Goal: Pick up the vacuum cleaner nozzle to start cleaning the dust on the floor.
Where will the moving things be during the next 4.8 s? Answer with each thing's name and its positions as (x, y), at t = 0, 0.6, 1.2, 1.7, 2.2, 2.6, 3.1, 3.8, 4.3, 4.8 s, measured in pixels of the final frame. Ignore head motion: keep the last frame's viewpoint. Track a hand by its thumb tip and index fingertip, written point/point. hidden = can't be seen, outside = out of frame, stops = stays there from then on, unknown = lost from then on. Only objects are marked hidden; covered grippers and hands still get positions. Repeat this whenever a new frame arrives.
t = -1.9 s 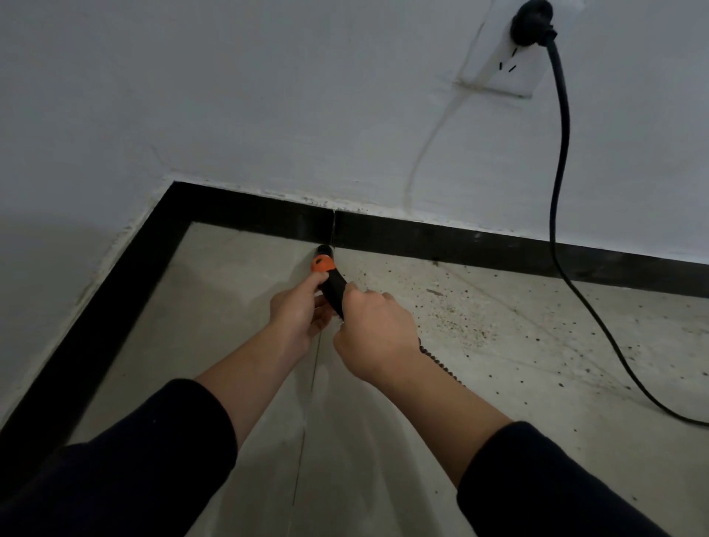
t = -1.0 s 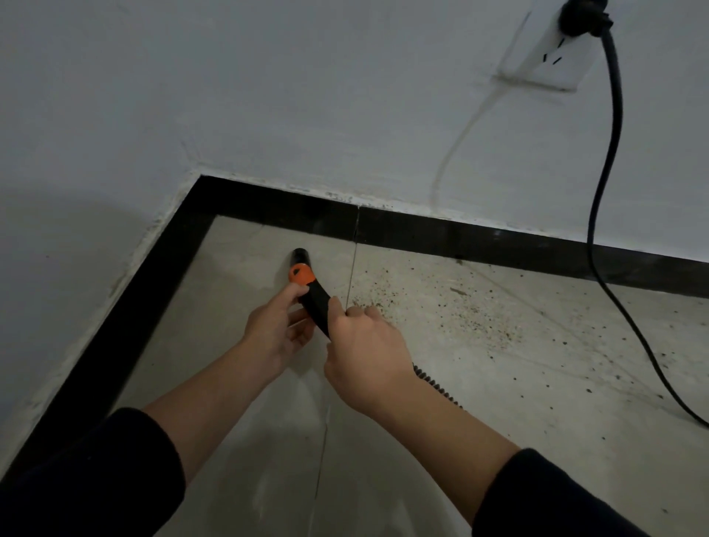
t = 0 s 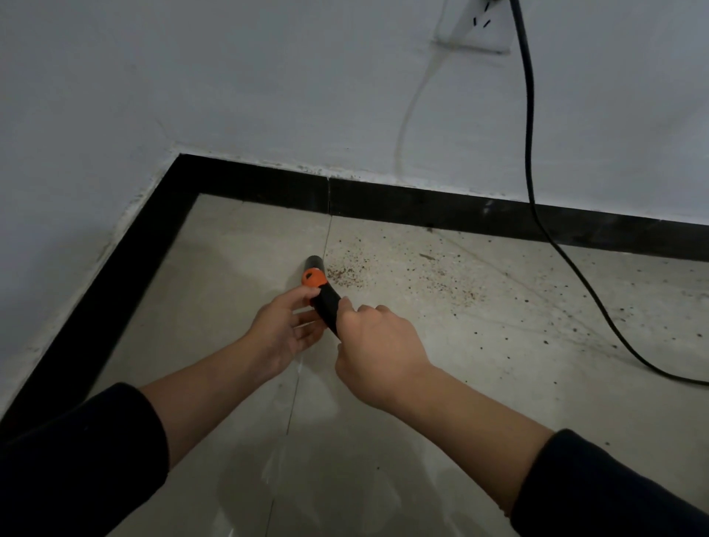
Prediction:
black and orange vacuum nozzle with ribbed hose: (327, 303) (333, 299) (352, 323) (378, 331) (382, 326) (361, 316) (349, 307) (375, 303) (391, 299) (369, 292)
left hand: (319, 290)/(326, 296) (326, 287)/(331, 292) (344, 311)/(350, 316) (370, 316)/(376, 323) (377, 314)/(381, 323) (355, 301)/(359, 312) (341, 290)/(345, 297) (369, 292)/(374, 303) (388, 286)/(387, 300) (363, 280)/(367, 290)
right hand: (340, 331)/(339, 290) (352, 329)/(347, 293) (374, 356)/(364, 297) (400, 363)/(389, 330) (403, 360)/(392, 345) (384, 346)/(374, 336) (369, 334)/(362, 315) (396, 331)/(387, 324) (413, 325)/(409, 318) (392, 316)/(387, 309)

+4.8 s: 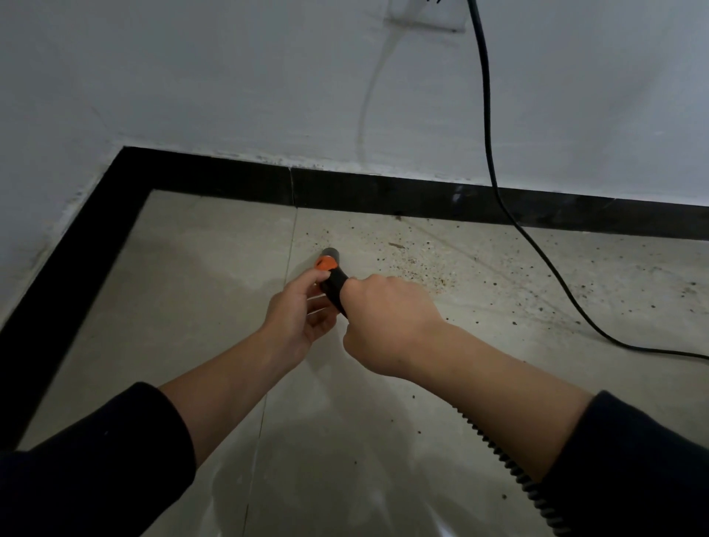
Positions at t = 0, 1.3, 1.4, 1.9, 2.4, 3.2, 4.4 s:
black and orange vacuum nozzle with ribbed hose: (335, 286) (336, 274) (341, 272) (338, 268) (311, 273) (332, 259) (339, 239)
left hand: (330, 273)/(335, 283) (330, 261)/(335, 269) (334, 261)/(338, 269) (330, 256)/(333, 264) (301, 261)/(306, 268) (325, 249)/(328, 255) (330, 228)/(334, 236)
right hand: (357, 308)/(352, 302) (354, 295)/(346, 284) (359, 294)/(349, 282) (353, 289)/(347, 276) (324, 295)/(322, 274) (345, 278)/(342, 261) (349, 257)/(349, 241)

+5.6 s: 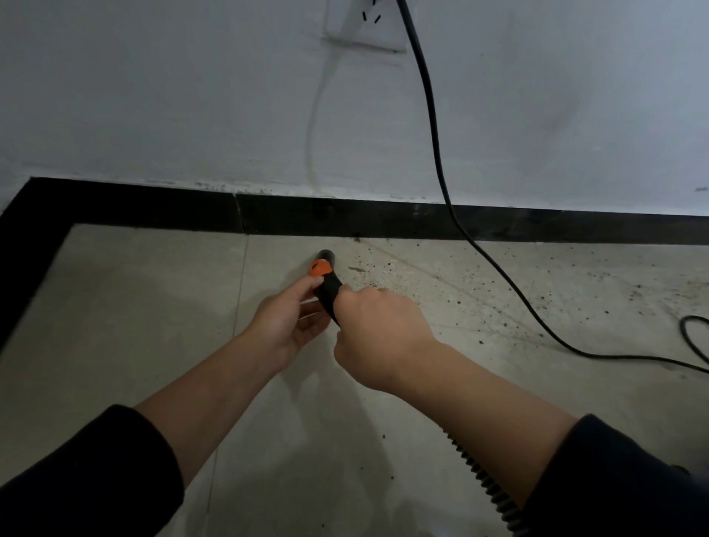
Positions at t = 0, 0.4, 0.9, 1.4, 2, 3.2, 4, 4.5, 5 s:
black and orange vacuum nozzle with ribbed hose: (328, 291) (312, 295) (300, 306) (318, 321) (317, 356) (334, 413) (383, 442) (415, 456) (425, 483)
left hand: (321, 279)/(324, 286) (304, 282)/(309, 287) (292, 292)/(298, 297) (311, 306)/(318, 313) (308, 339)/(321, 344) (324, 394)/(336, 396) (374, 414)/(377, 423) (405, 429)/(408, 443) (414, 451)/(413, 461)
right hand: (340, 318)/(336, 301) (327, 320)/(321, 303) (313, 335)/(306, 309) (327, 355)/(323, 325) (336, 399)/(323, 349) (360, 474)/(342, 419) (410, 512)/(403, 482) (444, 531)/(441, 507) outside

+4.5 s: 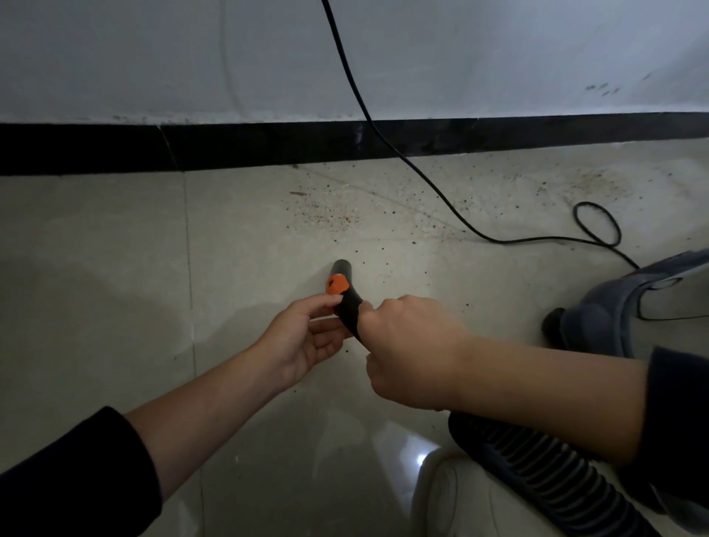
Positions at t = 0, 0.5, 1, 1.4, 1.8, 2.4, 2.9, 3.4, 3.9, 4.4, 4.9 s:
black and orange vacuum nozzle with ribbed hose: (350, 310) (357, 323) (377, 314) (381, 301) (353, 286) (325, 278) (260, 308) (264, 284) (286, 256) (312, 256) (338, 256)
left hand: (344, 299)/(347, 309) (352, 311)/(353, 321) (373, 305)/(374, 315) (377, 291)/(380, 300) (349, 277)/(352, 287) (321, 267)/(328, 275) (253, 292)/(262, 299) (259, 269)/(267, 274) (281, 243)/(288, 249) (307, 243)/(314, 249) (333, 246)/(338, 251)
right hand: (369, 343)/(368, 333) (377, 355)/(385, 346) (392, 344)/(408, 341) (395, 327)/(408, 320) (369, 312)/(381, 307) (340, 305)/(344, 294) (283, 332)/(287, 319) (281, 307)/(280, 292) (303, 278)/(308, 266) (329, 278)/(338, 268) (354, 275)/(362, 269)

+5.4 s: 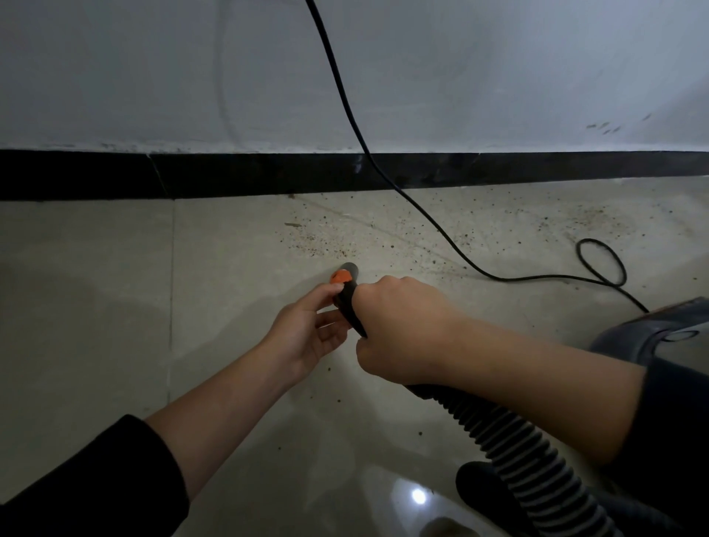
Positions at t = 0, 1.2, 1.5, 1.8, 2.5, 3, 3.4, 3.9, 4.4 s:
black and orange vacuum nozzle with ribbed hose: (347, 301) (309, 286) (296, 279) (285, 272) (283, 269) (306, 277) (327, 275) (344, 276) (359, 276)
left hand: (346, 285)/(352, 294) (300, 267)/(304, 272) (286, 261)/(293, 267) (272, 253)/(278, 258) (276, 252)/(280, 257) (300, 259)/(306, 265) (321, 257)/(326, 267) (337, 260)/(344, 270) (359, 257)/(359, 267)
right hand: (360, 326)/(371, 316) (321, 310)/(329, 302) (310, 305)/(319, 295) (296, 297)/(300, 285) (298, 290)/(303, 280) (320, 297)/(327, 288) (340, 295)/(346, 285) (358, 295)/(367, 286) (373, 291)/(382, 284)

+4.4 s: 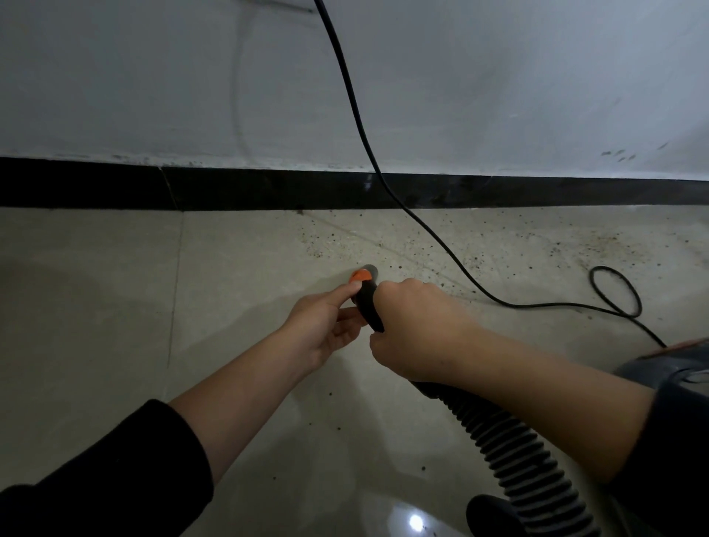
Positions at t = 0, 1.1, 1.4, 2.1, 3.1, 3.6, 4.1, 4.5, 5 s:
black and orange vacuum nozzle with ribbed hose: (367, 301) (299, 292) (291, 289) (290, 280) (332, 285) (350, 283) (362, 285) (346, 283) (304, 271)
left hand: (367, 281)/(366, 289) (297, 271)/(297, 282) (288, 267)/(288, 279) (286, 258)/(285, 270) (330, 265)/(328, 275) (350, 261)/(347, 271) (367, 263)/(361, 277) (347, 264)/(344, 278) (300, 250)/(297, 261)
right hand: (380, 319)/(390, 314) (310, 318)/(311, 308) (303, 315)/(305, 309) (301, 304)/(302, 295) (345, 306)/(354, 303) (359, 304)/(366, 294) (373, 306)/(375, 289) (361, 306)/(369, 300) (317, 293)/(319, 281)

